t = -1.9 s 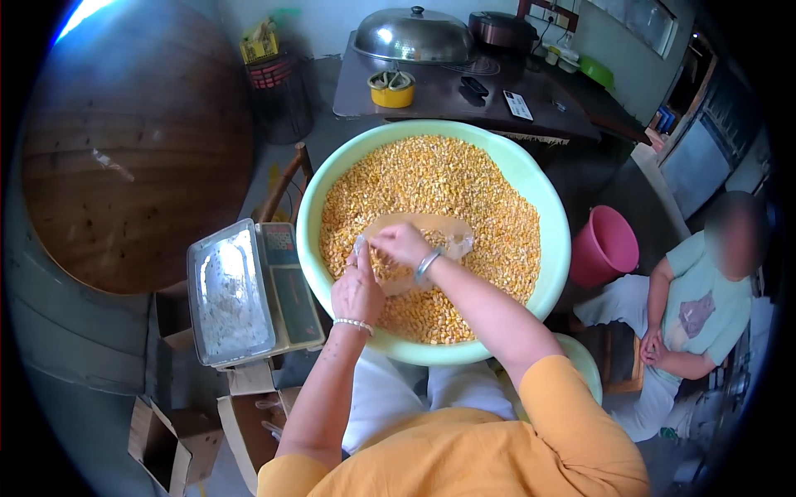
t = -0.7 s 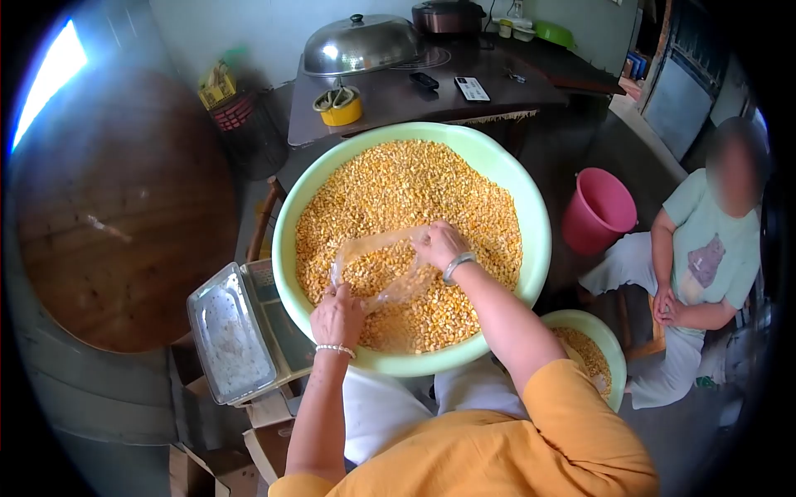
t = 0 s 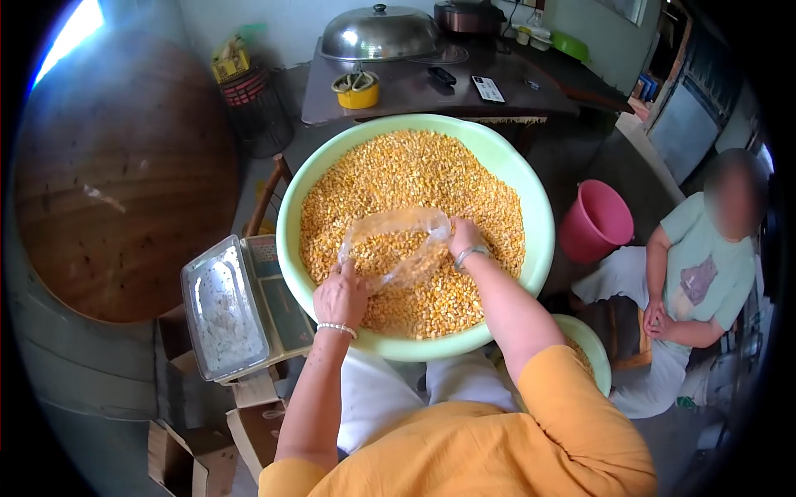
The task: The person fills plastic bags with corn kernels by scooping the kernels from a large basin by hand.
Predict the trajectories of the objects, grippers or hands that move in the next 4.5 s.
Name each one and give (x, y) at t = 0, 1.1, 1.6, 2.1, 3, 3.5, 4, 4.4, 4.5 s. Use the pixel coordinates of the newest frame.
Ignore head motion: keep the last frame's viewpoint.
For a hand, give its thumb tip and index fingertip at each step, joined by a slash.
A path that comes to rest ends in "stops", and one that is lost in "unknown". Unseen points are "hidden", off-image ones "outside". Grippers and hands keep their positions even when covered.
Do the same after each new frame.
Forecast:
right hand: (447, 235)/(450, 226) (453, 182)/(450, 200) (376, 250)/(376, 247) (418, 254)/(416, 257) (453, 235)/(453, 232) (458, 207)/(455, 202) (455, 222)/(454, 234) (401, 202)/(403, 214) (380, 224)/(381, 223)

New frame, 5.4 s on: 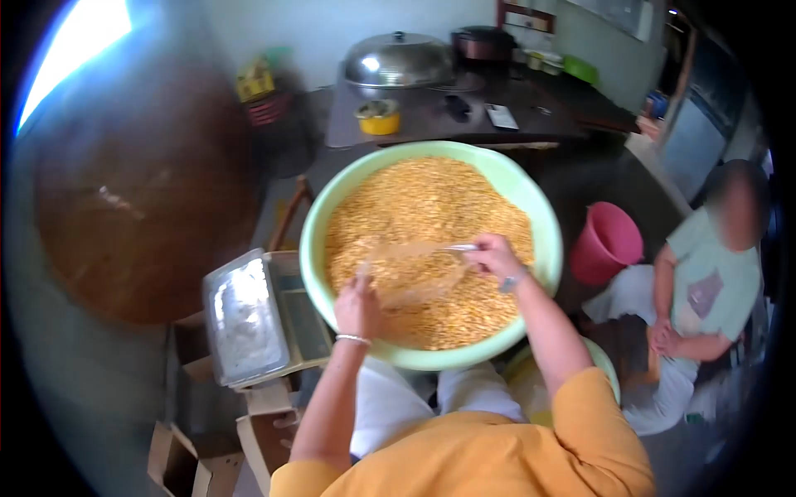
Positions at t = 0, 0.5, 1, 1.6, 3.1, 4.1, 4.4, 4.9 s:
clear plastic bag of corn kernels: (415, 273) (409, 271) (443, 292) (445, 318) (418, 288) (411, 290) (415, 290) (418, 292)
left hand: (371, 293)/(371, 280) (351, 274)/(352, 264) (350, 249)/(360, 242) (431, 301)/(412, 244) (426, 297)/(399, 244) (349, 289)/(358, 286) (346, 288)/(364, 286) (396, 251)/(404, 239)
right hand: (467, 252)/(468, 254) (481, 240)/(477, 225) (450, 253)/(445, 208) (416, 277)/(411, 283) (400, 267)/(394, 263) (450, 295)/(455, 295) (480, 251)/(470, 265) (408, 286)/(401, 258)

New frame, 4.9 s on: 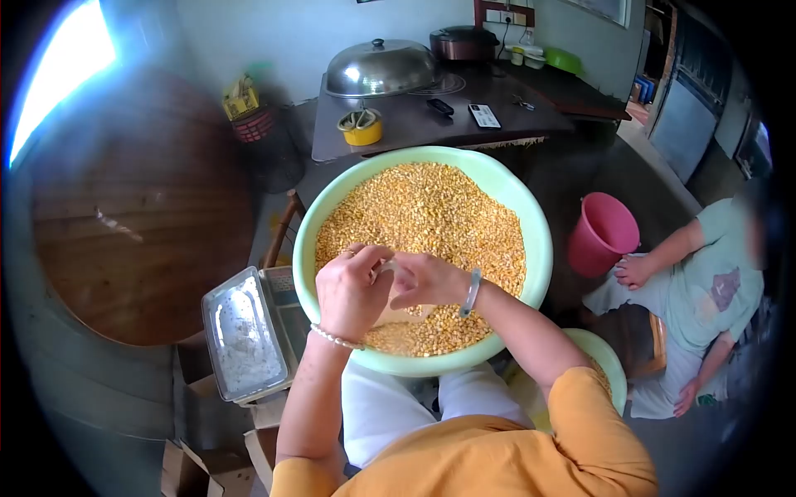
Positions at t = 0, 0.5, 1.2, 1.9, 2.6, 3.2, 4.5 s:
clear plastic bag of corn kernels: (400, 304) (308, 271) (209, 331) (217, 333) (223, 318) (228, 321) (233, 324)
left hand: (375, 266)/(381, 254) (225, 250)/(233, 243) (187, 358)/(180, 348) (227, 365)/(225, 363) (238, 313)/(226, 298) (261, 335)/(249, 327) (394, 281)/(386, 286)
right hand: (392, 298)/(383, 271) (326, 159)/(326, 165) (224, 269)/(226, 277) (230, 302)/(224, 280) (244, 304)/(246, 275) (291, 306)/(285, 302) (432, 246)/(428, 252)

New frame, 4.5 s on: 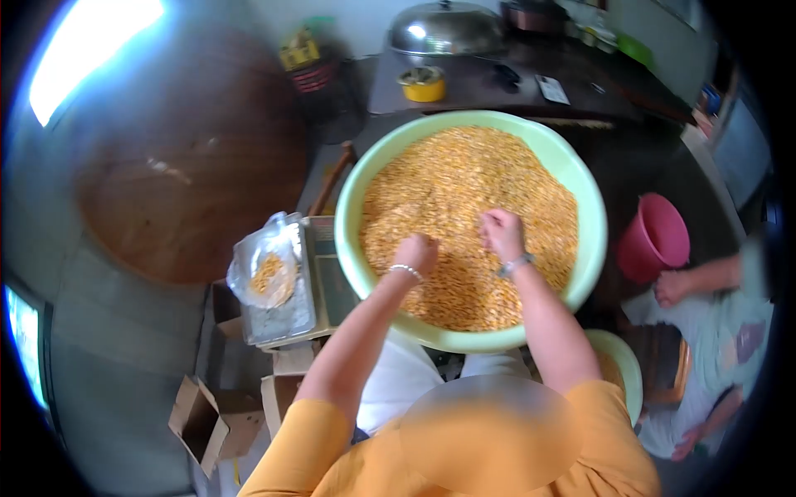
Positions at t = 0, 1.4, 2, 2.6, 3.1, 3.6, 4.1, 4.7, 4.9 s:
left hand: (440, 245)/(430, 249) (248, 265)/(260, 260) (316, 245)/(322, 244) (439, 288)/(437, 283) (437, 287)/(434, 283) (431, 285)/(428, 281) (430, 285)/(429, 281) (413, 275)/(413, 272) (381, 280)/(373, 263)
right hand: (484, 214)/(479, 220) (475, 230)/(474, 235) (488, 205)/(490, 233) (647, 238)/(626, 265) (557, 264)/(553, 281) (549, 263)/(546, 277) (536, 271)/(547, 283) (431, 260)/(429, 267) (440, 267)/(436, 274)

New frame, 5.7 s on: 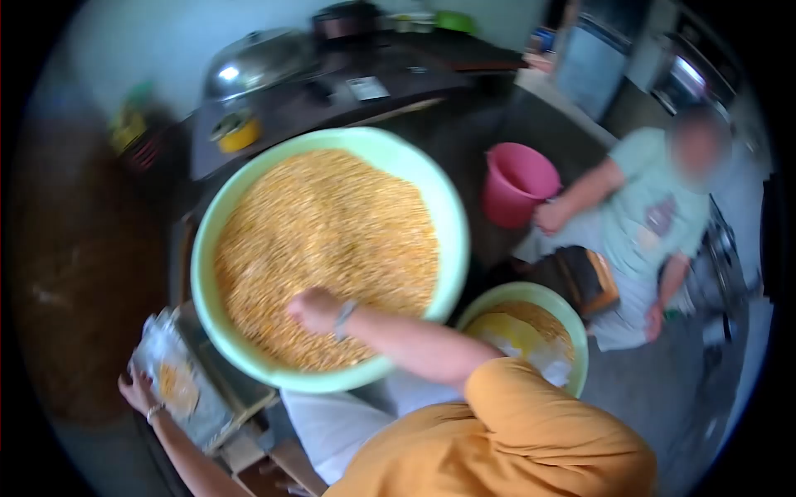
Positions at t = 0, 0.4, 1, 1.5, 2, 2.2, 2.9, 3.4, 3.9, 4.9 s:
clear plastic bag of corn kernels: (168, 373) (172, 356) (152, 366) (200, 301) (303, 292) (316, 282) (310, 287) (312, 307) (327, 285) (318, 313)
left hand: (129, 362)/(123, 368) (172, 340)/(157, 334) (99, 331)/(99, 326) (137, 247)/(139, 242) (268, 228)/(269, 231) (284, 244)/(273, 226) (269, 257)/(276, 250) (306, 250)/(311, 245) (338, 291)/(317, 259) (295, 284)/(297, 278)
right hand: (302, 316)/(301, 320) (302, 314)/(301, 319) (299, 306)/(294, 312) (322, 249)/(314, 255) (290, 282)/(282, 254) (307, 249)/(296, 255) (332, 237)/(315, 240) (316, 300)/(316, 297) (314, 244)/(301, 264) (306, 279)/(300, 274)

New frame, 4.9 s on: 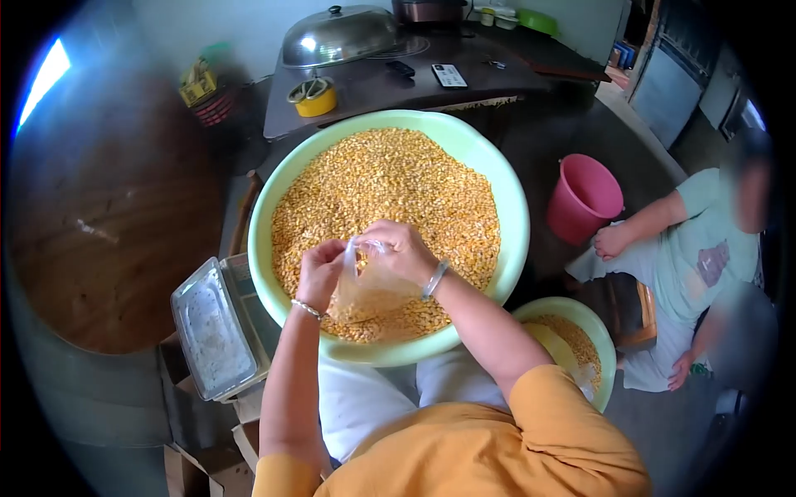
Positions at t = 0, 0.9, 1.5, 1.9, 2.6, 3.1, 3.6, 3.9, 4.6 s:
clear plastic bag of corn kernels: (369, 286) (375, 290) (393, 284) (387, 281) (367, 282) (330, 277) (216, 448) (286, 478) hidden
left hand: (353, 253)/(356, 248) (362, 241)/(361, 229) (392, 276)/(383, 262) (372, 268)/(371, 268) (358, 274)/(352, 274) (269, 286)/(269, 285) (204, 444)/(208, 447) (271, 479)/(271, 480) (336, 481)/(333, 479)
right hand: (365, 250)/(360, 245) (361, 247)/(354, 248) (371, 225)/(367, 240) (412, 191)/(397, 206) (590, 152)/(610, 151) (390, 226)/(385, 223) (399, 234)/(391, 233) (403, 233)/(396, 231) (422, 213)/(435, 166)

